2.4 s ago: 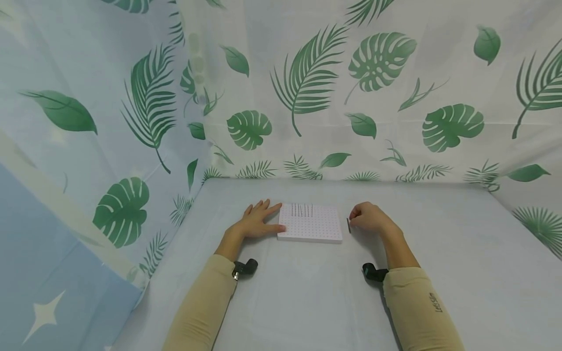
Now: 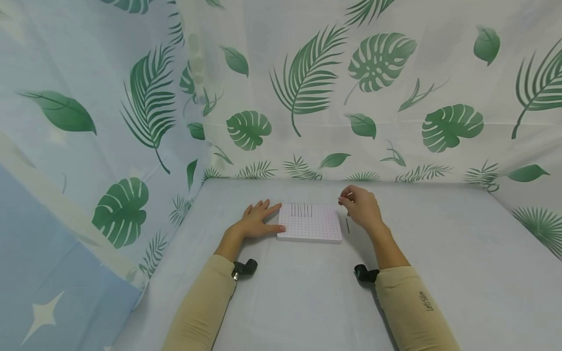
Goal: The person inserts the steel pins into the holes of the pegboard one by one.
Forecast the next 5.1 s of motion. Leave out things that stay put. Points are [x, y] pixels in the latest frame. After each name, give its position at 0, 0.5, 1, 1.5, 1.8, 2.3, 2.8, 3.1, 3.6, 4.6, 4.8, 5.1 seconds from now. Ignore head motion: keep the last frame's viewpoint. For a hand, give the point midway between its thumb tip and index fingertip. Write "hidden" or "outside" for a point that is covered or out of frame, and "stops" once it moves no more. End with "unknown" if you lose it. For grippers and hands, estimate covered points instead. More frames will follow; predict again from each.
thin steel pin: [346, 198] [339, 191] [325, 199] [316, 206] stops
right hand: [349, 198] [341, 193] [327, 200] [325, 204] [324, 208] [324, 210] [324, 212] [326, 211] [340, 203] [355, 211] [356, 215] [358, 219]

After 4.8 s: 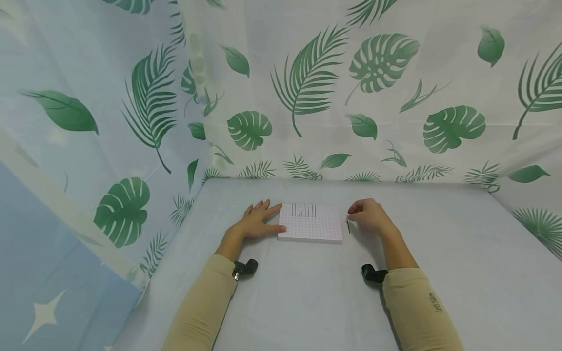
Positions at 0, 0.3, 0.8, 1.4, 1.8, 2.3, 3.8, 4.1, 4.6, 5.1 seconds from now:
thin steel pin: hidden [348, 225] [349, 225] [351, 227] [354, 219] hidden [341, 199] [337, 200] [327, 205] [319, 209]
right hand: [357, 215] [358, 220] [358, 222] [359, 222] [362, 220] [365, 213] [345, 197] [341, 198] [331, 205] [329, 208]

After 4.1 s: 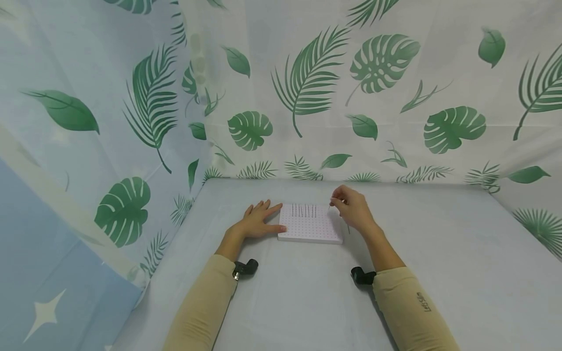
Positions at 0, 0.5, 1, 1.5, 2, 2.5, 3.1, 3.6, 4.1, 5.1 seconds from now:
thin steel pin: [337, 200] [327, 205] [319, 209] stops
right hand: [341, 199] [332, 205] [329, 208] [329, 210] [328, 210] [328, 210] [334, 209] [345, 205] [353, 207] [360, 221]

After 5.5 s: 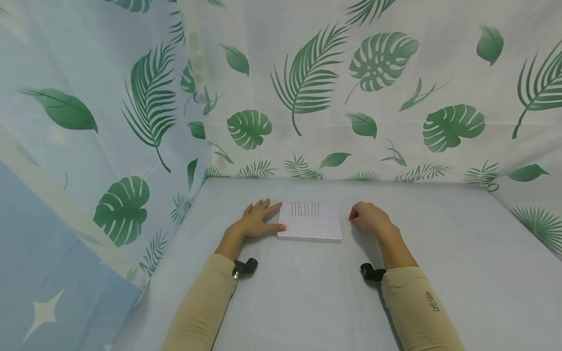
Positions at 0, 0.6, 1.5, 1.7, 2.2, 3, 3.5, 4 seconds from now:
thin steel pin: [351, 220] [349, 213] [345, 200] [341, 201] [334, 200] [326, 206] [322, 209] hidden
right hand: [360, 220] [360, 208] [349, 201] [344, 201] [338, 200] [332, 206] [331, 208] unknown

